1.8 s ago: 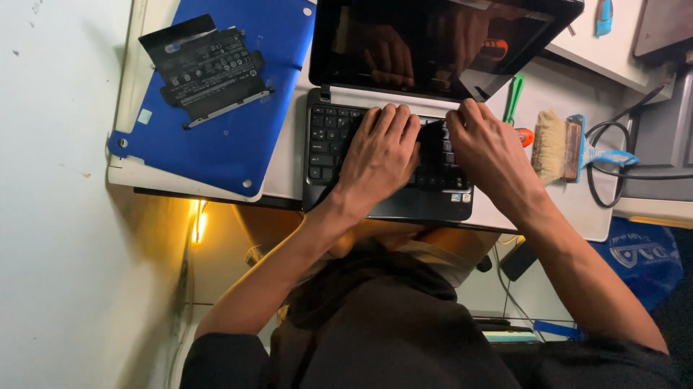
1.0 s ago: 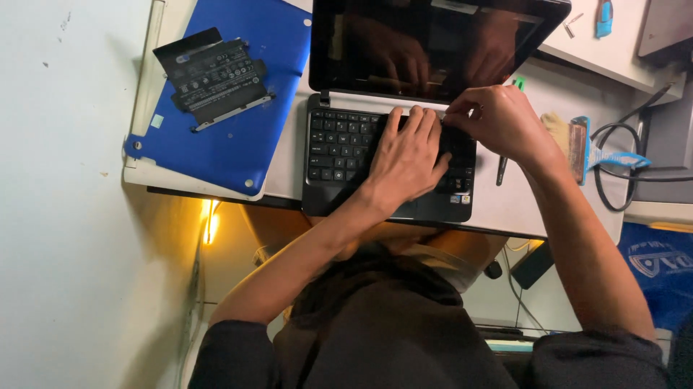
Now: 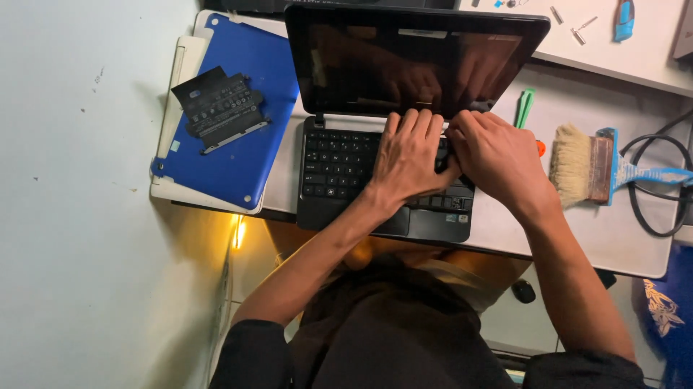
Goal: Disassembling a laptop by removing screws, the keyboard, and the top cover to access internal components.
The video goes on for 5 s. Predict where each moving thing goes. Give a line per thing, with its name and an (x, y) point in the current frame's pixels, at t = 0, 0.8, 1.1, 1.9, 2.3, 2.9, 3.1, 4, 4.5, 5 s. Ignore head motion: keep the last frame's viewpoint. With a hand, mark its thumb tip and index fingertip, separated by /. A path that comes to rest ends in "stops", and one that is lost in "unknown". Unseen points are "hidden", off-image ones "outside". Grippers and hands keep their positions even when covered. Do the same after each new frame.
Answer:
black laptop keyboard: (379, 170) (390, 166) (386, 167) (385, 162) (383, 168) (382, 168) (392, 171) (527, 151) (560, 161) (592, 157)
orange and black screwdriver: (539, 148) (539, 143) (533, 141) (377, 92) (354, 90) (438, 107) (473, 114) (612, 201) (677, 242) (628, 226)
left hand: (452, 156)/(439, 132) (395, 126)/(385, 135) (412, 147)/(391, 133) (413, 153)/(395, 128) (412, 149)/(398, 150) (420, 156)/(397, 140) (427, 159)/(395, 141) (553, 135)/(578, 171) (610, 194)/(570, 101) (522, 183)/(538, 166)
right hand: (459, 132)/(468, 129) (456, 122)/(466, 128) (451, 120)/(462, 124) (315, 121)/(320, 121) (312, 122)/(324, 134) (314, 110)/(311, 107) (424, 84)/(430, 87) (603, 196)/(596, 197) (659, 198)/(657, 197) (612, 182)/(612, 184)

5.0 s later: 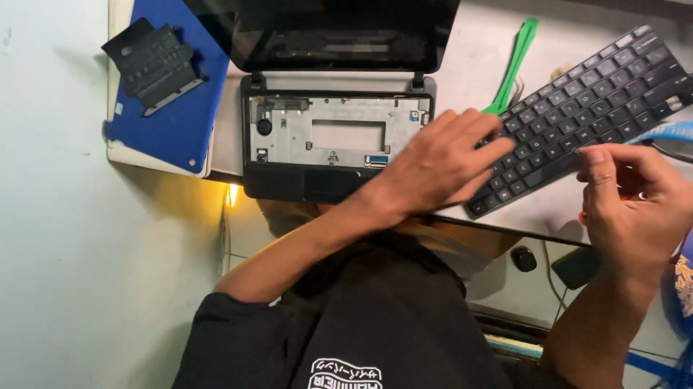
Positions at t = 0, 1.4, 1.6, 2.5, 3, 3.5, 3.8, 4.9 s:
black laptop keyboard: (574, 121) (522, 140) stops
orange and black screwdriver: (606, 205) (419, 215) (446, 208) (512, 124) (530, 42) (521, 63) (534, 59) (489, 78)
silver screwdriver bit: hidden (354, 195) (274, 169) (362, 101) (413, 102) (405, 105) (413, 99) (404, 62)
left hand: (484, 156)/(498, 136) (333, 198)/(335, 194) (273, 173)/(267, 172) (356, 103)/(353, 99) (404, 97)/(406, 89) (398, 102)/(392, 92) (405, 98)/(398, 90) (392, 62)/(389, 60)
right hand: (593, 152)/(593, 155) (381, 195)/(383, 185) (454, 195)/(445, 163) (537, 66)/(549, 37) (483, 35)/(500, 42) (487, 51)/(491, 37) (495, 42)/(510, 49) (459, 61)/(460, 31)

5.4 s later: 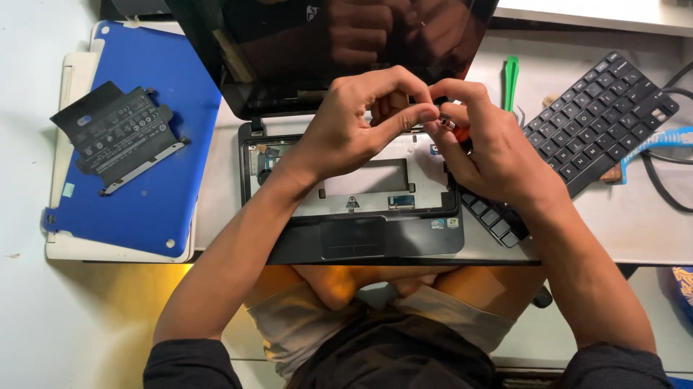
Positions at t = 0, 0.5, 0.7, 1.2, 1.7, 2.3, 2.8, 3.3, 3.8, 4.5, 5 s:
orange and black screwdriver: (459, 130) (458, 130) (457, 132) (456, 132) (456, 118) (504, 76) (484, 87) (474, 89) (472, 94) (480, 98) (481, 96)
silver screwdriver bit: (442, 118) (442, 119) (441, 123) hidden hidden (436, 104) (418, 117) (415, 117) (414, 122) (412, 128) (410, 129)
left hand: (431, 116)/(430, 112) (428, 119)/(425, 114) (428, 124)/(425, 118) (431, 130)/(432, 119) (422, 115)/(428, 106) (416, 176)/(403, 155) (403, 228)/(389, 193) (402, 228)/(392, 196) (399, 232)/(388, 193) (357, 250)/(349, 201) (406, 234)/(378, 195)
right hand: (439, 129)/(441, 89) (443, 124)/(438, 87) (442, 126)/(439, 87) (440, 126)/(436, 86) (447, 136)/(441, 76) (493, 70)/(497, 69) (462, 86)/(479, 84) (451, 91)/(472, 84) (443, 96)/(465, 94) (447, 102)/(463, 99) (449, 99)/(467, 100)

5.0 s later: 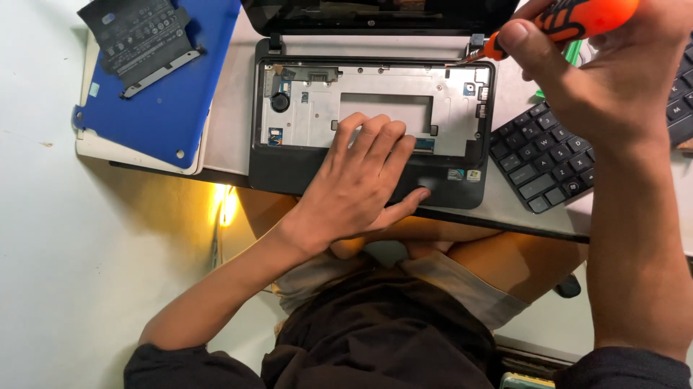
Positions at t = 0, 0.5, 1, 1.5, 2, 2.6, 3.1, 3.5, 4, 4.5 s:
orange and black screwdriver: (550, 26) (543, 40) (554, 22) (507, 62) (480, 75) (582, 31) (579, 16) (581, 33) (579, 52) (586, 42)
silver screwdriver bit: (455, 64) (457, 67) (470, 61) (423, 108) (399, 96) (480, 41) (496, 32) (488, 43) (477, 58) (483, 50)
left hand: (428, 185)/(405, 137) (419, 192)/(406, 144) (415, 185)/(413, 136) (418, 121)/(419, 98) (402, 107)/(399, 105) (289, 137)/(280, 104) (291, 133)/(267, 86) (257, 80)/(245, 36) (325, 175)/(308, 128) (307, 180)/(301, 160)
right hand: (509, 28)/(531, 29) (477, 49)/(508, 43) (510, 33)/(528, 19) (480, 83)/(510, 43) (455, 96)/(482, 59) (577, 23)/(596, 4) (588, 8)/outside (567, 29)/(588, 19) (549, 44)/(577, 37) (557, 32)/(587, 21)

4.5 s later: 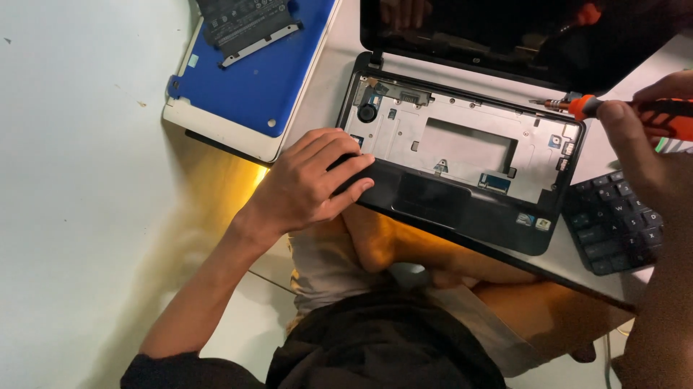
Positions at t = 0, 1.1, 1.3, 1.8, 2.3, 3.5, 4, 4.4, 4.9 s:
orange and black screwdriver: (633, 112) (628, 108) (624, 107) (627, 102) (649, 103) outside outside outside outside
silver screwdriver bit: (537, 102) (544, 101) (546, 101) (547, 99) (547, 92) (441, 97) (534, 120) (596, 135) (596, 135)
left hand: (369, 177)/(370, 157) (363, 182)/(358, 142) (367, 186)/(360, 135) (364, 189)/(355, 141) (368, 194)/(360, 137) (447, 104)/(448, 117) (607, 128)/(594, 125) (546, 160)/(558, 148) (438, 167)/(444, 160)
right hand: (609, 99)/(636, 95) (624, 106)/(629, 103) (627, 104)/(636, 97) (630, 99)/(640, 93) (624, 85)/(668, 78) outside outside outside outside

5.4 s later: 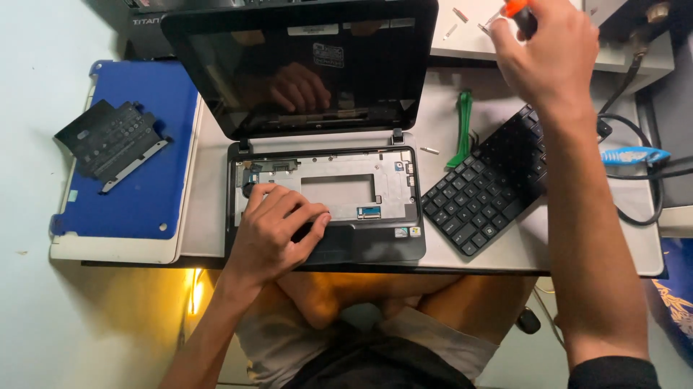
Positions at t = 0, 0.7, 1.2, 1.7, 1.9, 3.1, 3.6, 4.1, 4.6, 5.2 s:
orange and black screwdriver: (521, 13) (448, 149) (367, 217) (446, 149) (477, 103) (366, 179) (371, 160) (340, 139) (276, 179) (251, 201)
silver screwdriver bit: (485, 28) (400, 137) (332, 224) (332, 212) (328, 209) (305, 196) (313, 173) (288, 167) (237, 216) (214, 235)
left hand: (323, 213)/(323, 212) (333, 212)/(332, 191) (327, 220)/(329, 217) (325, 212)/(321, 212) (320, 211)/(317, 211) (297, 203)/(294, 200) (233, 216)/(234, 200) (273, 240)/(232, 206) (273, 250)/(219, 217) (277, 254)/(225, 226)
right hand: (503, 25)/(515, 17) (414, 160)/(414, 153) (358, 226)/(355, 214) (438, 165)/(449, 154) (463, 115)/(465, 98) (355, 201)/(347, 183) (366, 179)/(361, 150) (333, 143)/(330, 128) (275, 184)/(268, 173) (253, 207)/(244, 196)

